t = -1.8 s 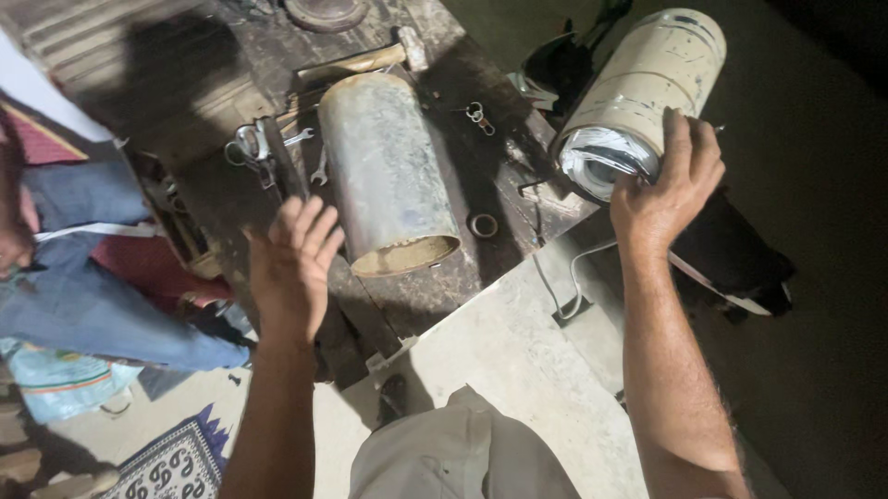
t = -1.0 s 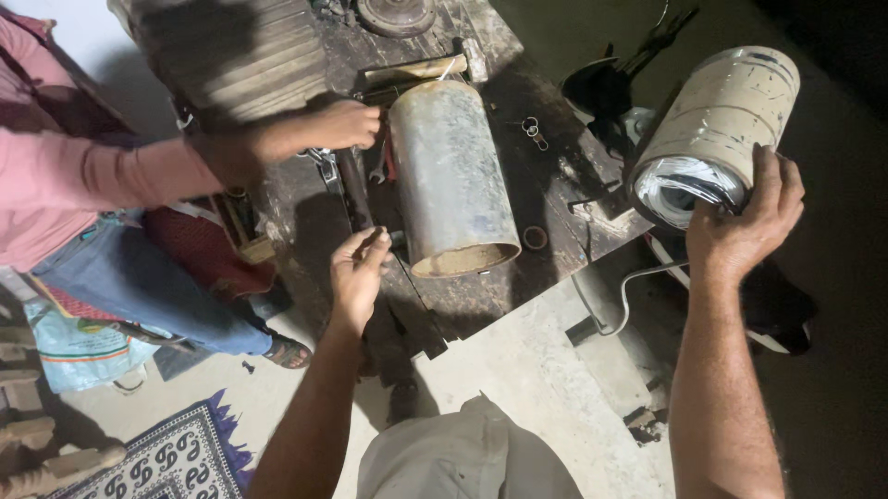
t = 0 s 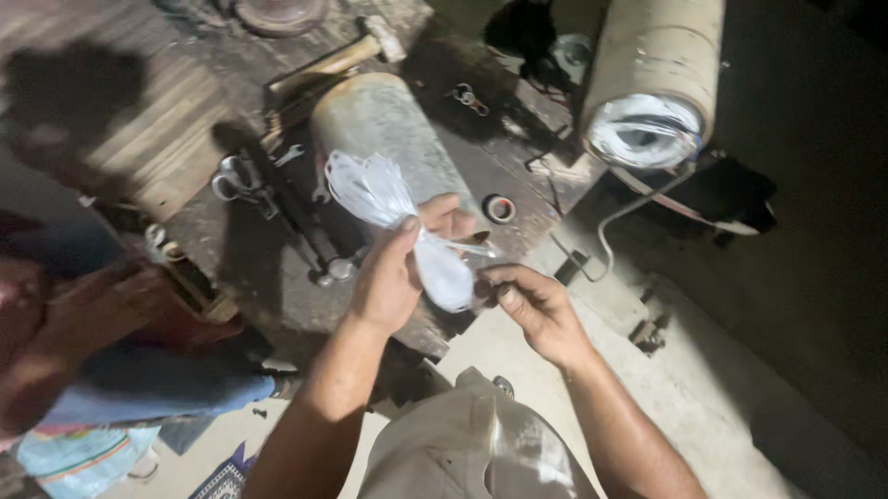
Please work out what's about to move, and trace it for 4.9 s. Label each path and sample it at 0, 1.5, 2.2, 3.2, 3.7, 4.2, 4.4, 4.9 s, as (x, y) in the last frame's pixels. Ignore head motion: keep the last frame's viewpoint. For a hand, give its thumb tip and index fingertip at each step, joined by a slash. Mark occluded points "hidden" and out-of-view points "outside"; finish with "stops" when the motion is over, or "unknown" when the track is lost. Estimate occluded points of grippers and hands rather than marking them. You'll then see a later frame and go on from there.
bundle of white binding cord: (405, 225) (597, 257) (564, 260) (539, 321) (558, 320) (545, 323) stops
left hand: (412, 227)/(453, 204) (602, 307)/(595, 291) (578, 306)/(576, 300) (568, 332)/(570, 308) (566, 353)/(559, 302) (514, 332)/(532, 300) (535, 334)/(536, 300) (540, 340)/(540, 315)
right hand: (500, 297)/(485, 279) (626, 334)/(630, 312) (594, 333)/(601, 321) (593, 384)/(628, 315) (615, 342)/(618, 321) (611, 356)/(613, 341) (610, 367)/(610, 341) (593, 355)/(601, 336)

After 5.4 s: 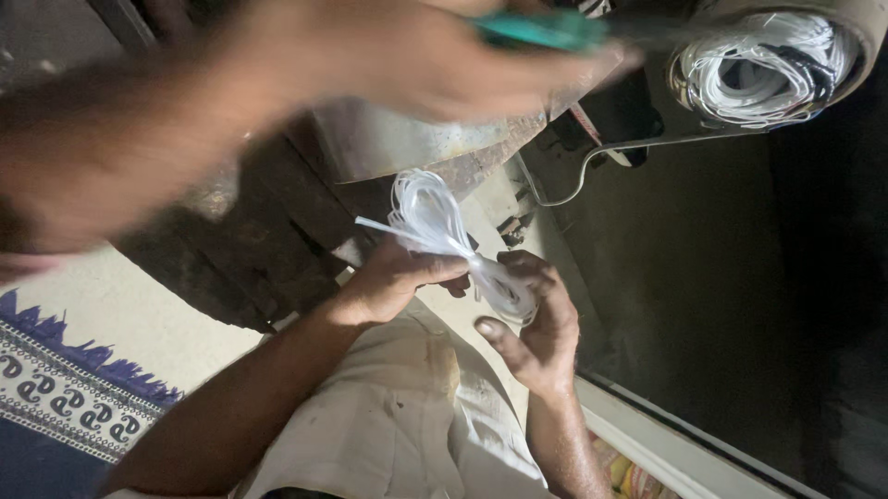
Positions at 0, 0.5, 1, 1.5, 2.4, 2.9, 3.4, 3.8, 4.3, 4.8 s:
bundle of white binding cord: (451, 243) (471, 255) (469, 243) (470, 238) (466, 232) (467, 230) (468, 230) (490, 239) (494, 238) (504, 236)
left hand: (462, 262)/(467, 257) (480, 271)/(480, 250) (482, 265)/(485, 240) (467, 261)/(484, 221) (471, 256)/(478, 214) (471, 270)/(467, 209) (481, 271)/(480, 220) (482, 275)/(471, 185) (485, 283)/(481, 190) (475, 274)/(476, 200)
right hand: (479, 321)/(508, 276) (501, 299)/(522, 267) (502, 301)/(522, 262) (506, 283)/(532, 267) (502, 278)/(509, 264) (499, 277)/(499, 269) (498, 275)/(498, 267) (500, 272)/(514, 258) (497, 282)/(509, 239) (498, 270)/(520, 240)

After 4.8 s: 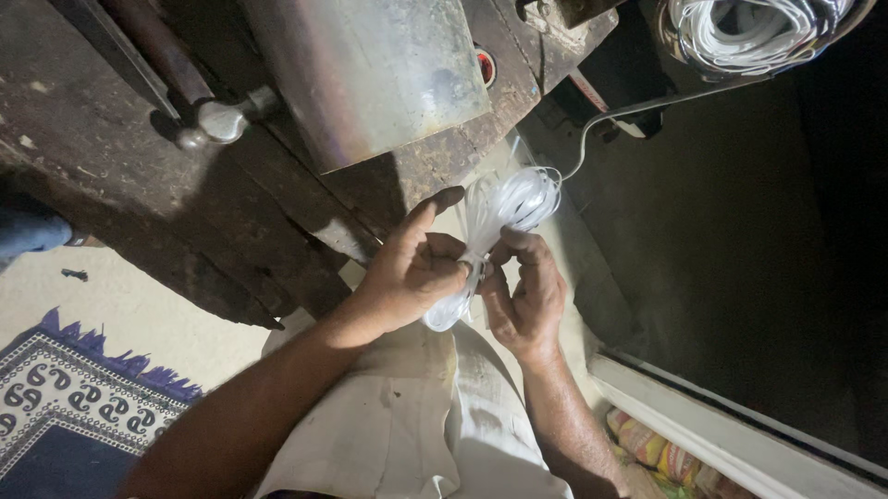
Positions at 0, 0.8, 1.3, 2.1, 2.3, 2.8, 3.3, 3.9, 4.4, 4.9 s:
bundle of white binding cord: (493, 229) (504, 224) (510, 210) (529, 230) (517, 213) (506, 221) (507, 223) (498, 218) (507, 253) (525, 226)
left hand: (465, 272)/(461, 192) (472, 265)/(464, 199) (473, 256)/(468, 214) (481, 266)/(482, 247) (482, 261)/(490, 250) (478, 265)/(500, 255) (482, 273)/(489, 274) (461, 278)/(466, 232) (452, 267)/(460, 226) (464, 263)/(486, 197)
right hand: (490, 265)/(509, 233) (494, 278)/(514, 252) (489, 265)/(496, 247) (513, 272)/(519, 264) (505, 267)/(514, 254) (498, 263)/(522, 243) (492, 276)/(491, 261) (499, 296)/(507, 293) (583, 290)/(573, 286) (461, 325)/(475, 260)

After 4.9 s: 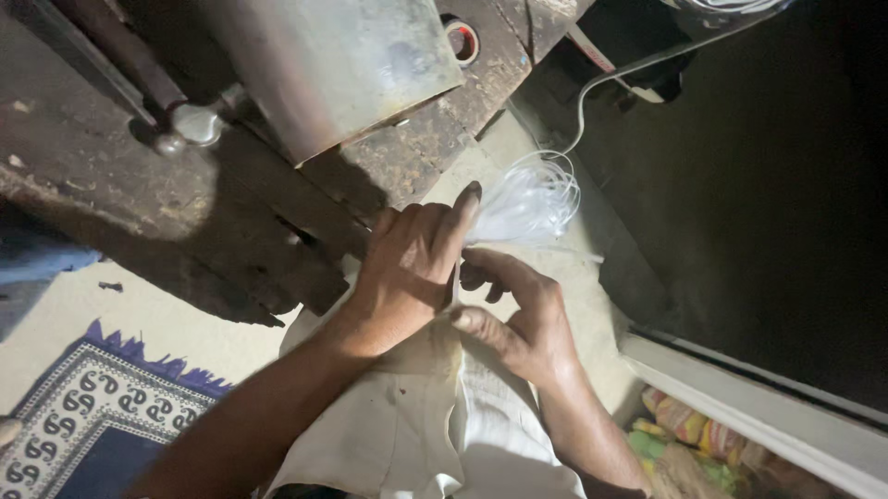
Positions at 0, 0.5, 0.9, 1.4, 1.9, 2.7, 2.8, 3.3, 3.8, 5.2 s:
bundle of white binding cord: (516, 211) (532, 190) (514, 199) (552, 183) (580, 202) (595, 220) (588, 212) (569, 270) (604, 229) (595, 238)
left hand: (460, 255)/(467, 186) (495, 287)/(500, 191) (520, 267)/(522, 228) (521, 253)/(538, 183) (532, 263)/(556, 189) (510, 255)/(560, 180) (499, 249)/(539, 173) (536, 292)/(587, 226) (567, 267)/(601, 222) (571, 278)/(595, 246)
right hand: (453, 322)/(469, 252) (495, 262)/(492, 248) (526, 263)/(523, 255) (556, 283)/(564, 267) (553, 255)/(574, 250) (583, 291)/(588, 296) (606, 306)/(609, 317) (600, 237)/(596, 233) (560, 324)/(582, 267) (554, 306)/(587, 262)

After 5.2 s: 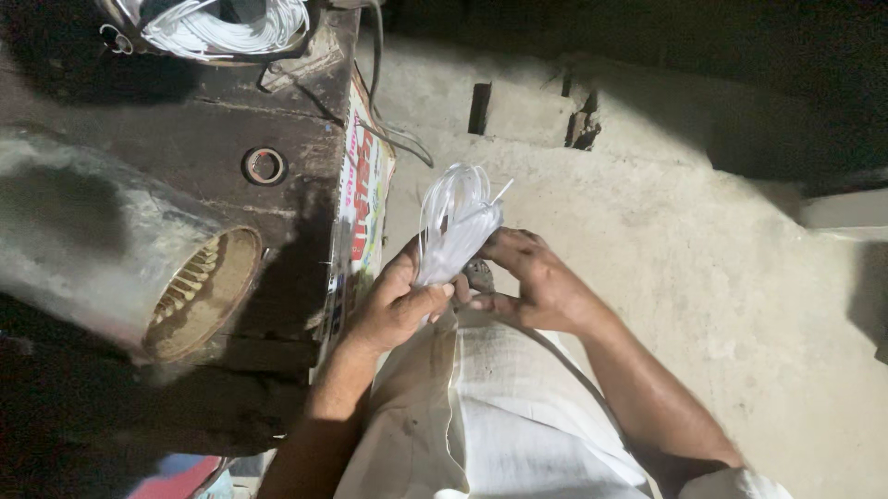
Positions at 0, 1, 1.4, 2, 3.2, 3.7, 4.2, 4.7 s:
bundle of white binding cord: (455, 233) (448, 246) (435, 246) (408, 252) (307, 232) (277, 256) outside outside
left hand: (446, 288)/(459, 239) (437, 300)/(448, 239) (425, 302)/(441, 242) (394, 316)/(402, 252) (273, 340)/(270, 279) (241, 364)/(209, 304) outside outside
right hand: (481, 307)/(473, 252) (624, 177)/(628, 175) (782, 112)/(775, 123) (863, 147)/(850, 156) (354, 274)/(346, 185) (367, 265)/(368, 260) (412, 278)/(415, 278) (299, 401)/(298, 396)

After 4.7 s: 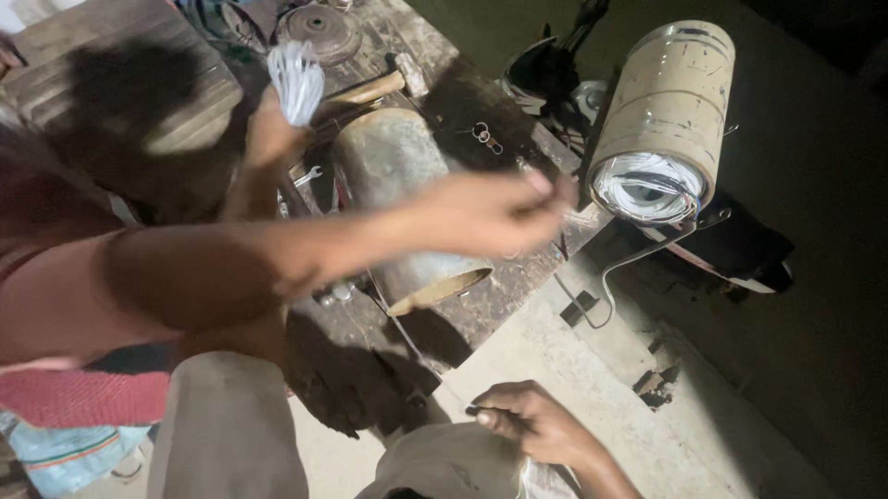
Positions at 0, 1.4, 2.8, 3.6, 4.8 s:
bundle of white binding cord: (296, 83) (313, 184) stops
roll of black electrical tape: hidden (507, 252) (640, 335) (732, 304) (640, 292)
grey motor cable with coloured leads: (606, 273) (606, 273) (606, 273) (657, 271) (621, 302)
left hand: (497, 168)/(516, 156) (535, 336)/(532, 323) (628, 303)/(632, 310) (688, 250)/(694, 246) (638, 306)/(621, 275)
right hand: (485, 419)/(478, 414) (515, 279)/(522, 256) (683, 359)/(676, 338) (761, 328)/(749, 314) (666, 312)/(657, 298)

